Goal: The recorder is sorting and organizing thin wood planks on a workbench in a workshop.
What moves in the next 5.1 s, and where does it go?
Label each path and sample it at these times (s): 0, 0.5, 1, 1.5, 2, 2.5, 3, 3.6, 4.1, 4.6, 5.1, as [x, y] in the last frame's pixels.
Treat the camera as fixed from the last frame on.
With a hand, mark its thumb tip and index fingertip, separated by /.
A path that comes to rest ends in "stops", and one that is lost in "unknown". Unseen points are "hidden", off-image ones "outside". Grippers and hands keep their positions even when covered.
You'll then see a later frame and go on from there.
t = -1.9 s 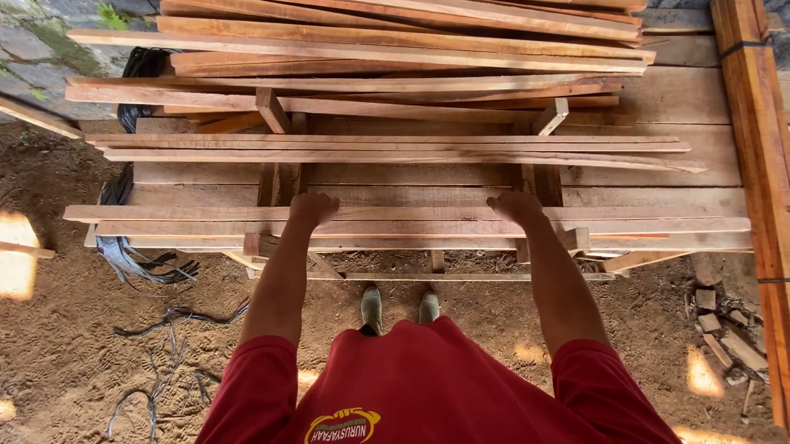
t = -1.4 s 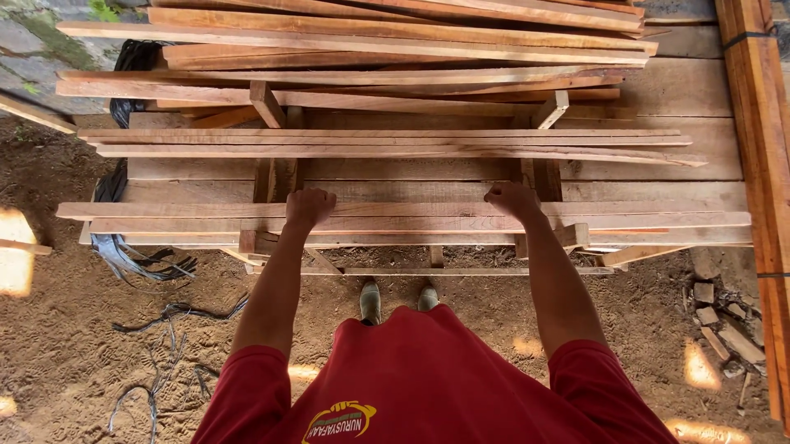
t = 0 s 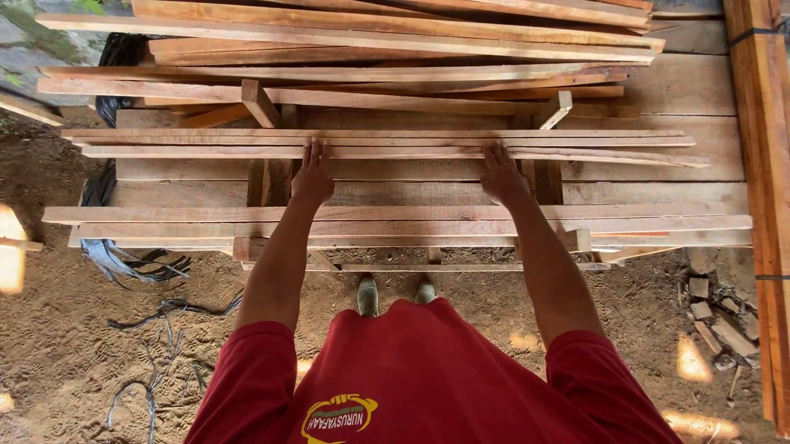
thin wood plank with tapered end: [397, 153] [393, 159] [393, 188] [387, 198] [389, 201] [389, 193] [389, 200] [385, 190] [384, 200] stops
thin pale wood plank: [385, 142] [385, 142] [385, 142] [385, 142] [385, 142] [385, 142] [385, 142] [385, 142] [385, 142] [375, 151] [379, 160]
left hand: [325, 178]/[325, 143] [323, 172]/[324, 163] [319, 180]/[317, 174] [359, 200]/[349, 203] [330, 203]/[319, 202] [331, 188]/[322, 182] [337, 201]/[324, 204] [337, 188]/[325, 180] [322, 200]/[322, 194] [323, 179]/[312, 139] [315, 168]/[310, 157]
right hand: [485, 179]/[486, 146] [487, 172]/[484, 162] [479, 188]/[485, 184] [446, 195]/[450, 195] [469, 203]/[475, 205] [467, 195]/[468, 186] [455, 199]/[460, 200] [456, 186]/[467, 180] [463, 203]/[468, 196] [481, 174]/[485, 150] [479, 164]/[487, 153]

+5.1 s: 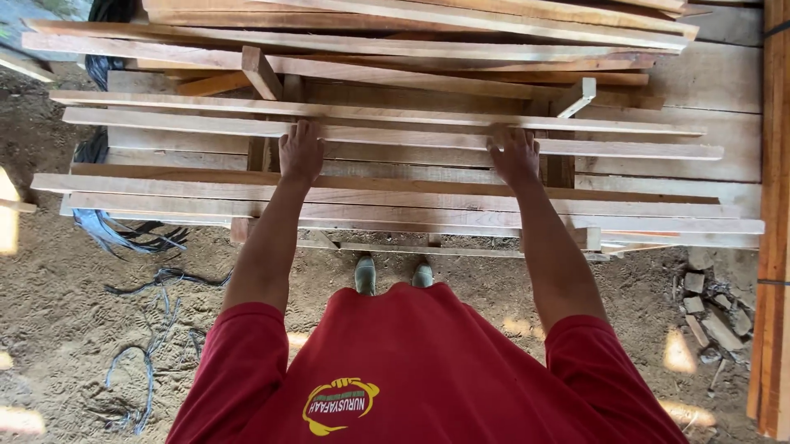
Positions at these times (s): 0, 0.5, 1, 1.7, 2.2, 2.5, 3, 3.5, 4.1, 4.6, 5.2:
thin pale wood plank: [393, 136] [392, 139] [387, 157] [377, 174] [378, 180] [383, 180] [392, 171] [387, 182] [395, 168] stops
thin pale wood plank: [379, 115] [379, 115] [379, 115] [379, 115] [379, 115] [379, 115] [379, 115] [379, 115] [379, 115] [384, 113] [389, 130]
left hand: [321, 143]/[316, 133] [330, 145]/[314, 128] [324, 157]/[319, 140] [311, 167]/[313, 161] [318, 175]/[313, 174] [334, 179]/[324, 173] [325, 177]/[315, 153] [310, 171]/[303, 179] [318, 143]/[307, 156] [332, 119]/[326, 108] [343, 126]/[327, 127]
right hand: [489, 147]/[498, 135] [481, 158]/[499, 137] [484, 173]/[483, 155] [484, 176]/[485, 169] [470, 180]/[475, 182] [460, 183]/[474, 175] [490, 181]/[502, 162] [504, 177]/[510, 183] [503, 152]/[513, 157] [482, 119]/[495, 113] [487, 133]/[498, 135]

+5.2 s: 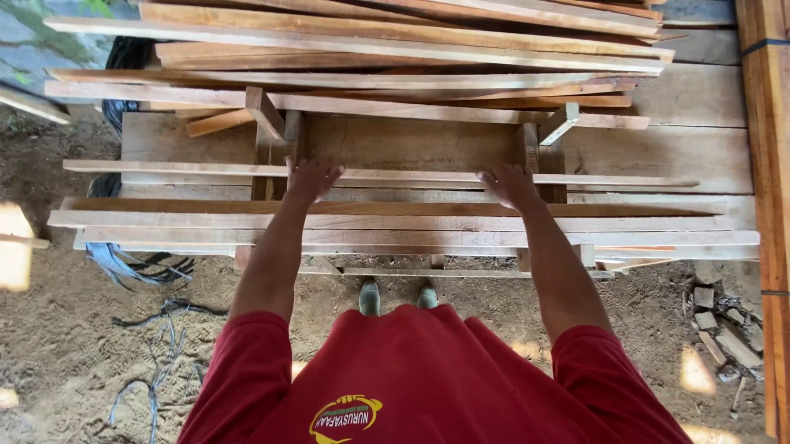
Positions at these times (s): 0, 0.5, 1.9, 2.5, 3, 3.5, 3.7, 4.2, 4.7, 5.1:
thin pale wood plank: [383, 175] [387, 191] [388, 204] [385, 206] [393, 208] stops
left hand: [340, 168]/[324, 169] [343, 187]/[326, 182] [345, 201]/[339, 194] [384, 205]/[376, 198] [385, 199]/[377, 197] [390, 206]/[375, 185] [387, 229]/[376, 190] [341, 236]/[340, 185] stops
right hand: [480, 174]/[492, 174] [484, 192]/[500, 187] [487, 201]/[503, 201] [454, 203]/[471, 201] [456, 203]/[471, 200] [462, 202]/[476, 197] [463, 209]/[477, 191] [454, 253]/[469, 192] [456, 254]/[472, 195] [450, 256]/[468, 193]

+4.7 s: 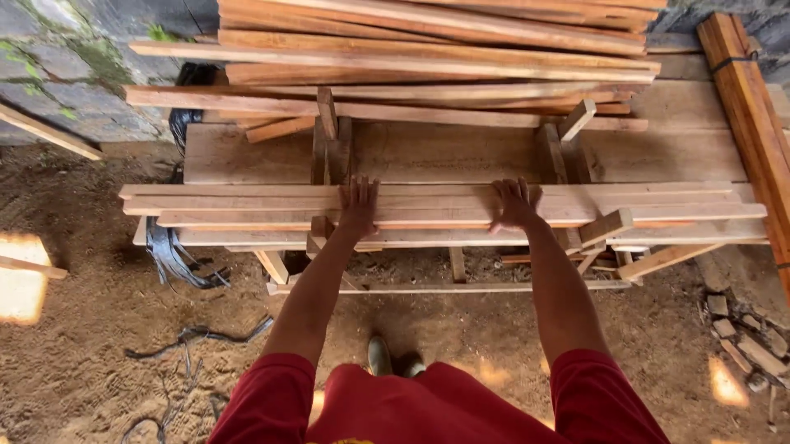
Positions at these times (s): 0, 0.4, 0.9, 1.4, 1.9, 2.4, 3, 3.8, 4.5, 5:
left hand: [374, 231]/[376, 180] [374, 231]/[376, 180] [374, 233]/[374, 182] [395, 220]/[374, 178] [420, 233]/[409, 179] [413, 226]/[409, 187] [411, 223]/[409, 185] [411, 223]/[410, 185] [412, 227]/[410, 185] [413, 210]/[414, 181]
right hand: [484, 234]/[492, 182] [479, 234]/[489, 178] [475, 217]/[488, 178] [472, 215]/[490, 177] [488, 236]/[481, 182] [486, 225]/[480, 186] [484, 225]/[478, 183] [487, 225]/[479, 181] [486, 225]/[477, 181] [479, 224]/[475, 185]

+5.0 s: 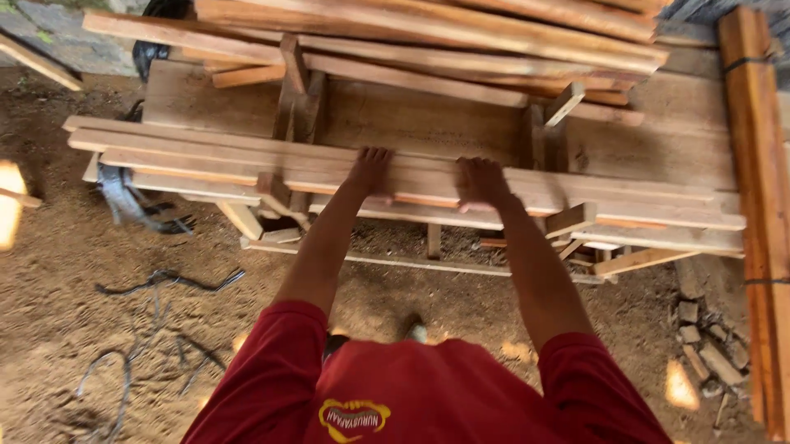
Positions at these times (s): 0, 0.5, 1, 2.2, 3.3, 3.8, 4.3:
left hand: [388, 185]/[393, 153] [280, 142]/[271, 124] [244, 160]/[231, 149] [238, 156]/[228, 149] [236, 152]/[225, 148] stops
right hand: [459, 208]/[461, 164] [347, 177]/[366, 156] [342, 164]/[361, 157] [340, 160]/[363, 163] [337, 159]/[360, 161] stops

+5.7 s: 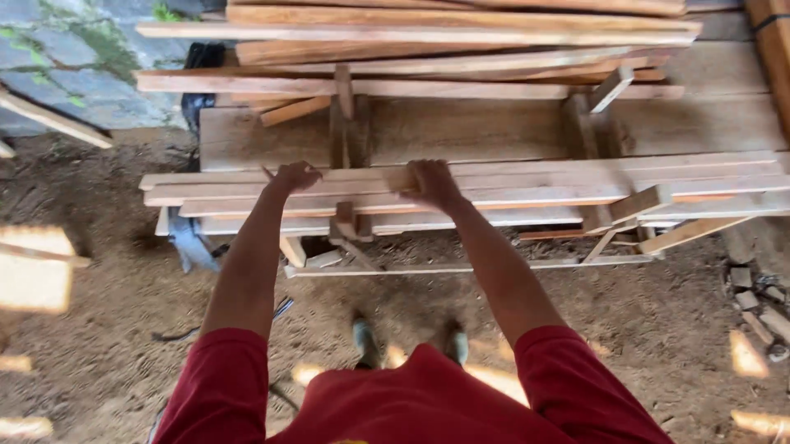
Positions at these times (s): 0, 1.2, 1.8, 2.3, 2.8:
left hand: [327, 179]/[315, 169] [446, 208]/[440, 155] [443, 211]/[441, 160] [445, 215]/[447, 162] [406, 190]/[399, 173]
right hand: [401, 198]/[408, 172] [528, 205]/[536, 154] [521, 202]/[532, 152] [518, 187]/[538, 153] [635, 188]/[636, 161]

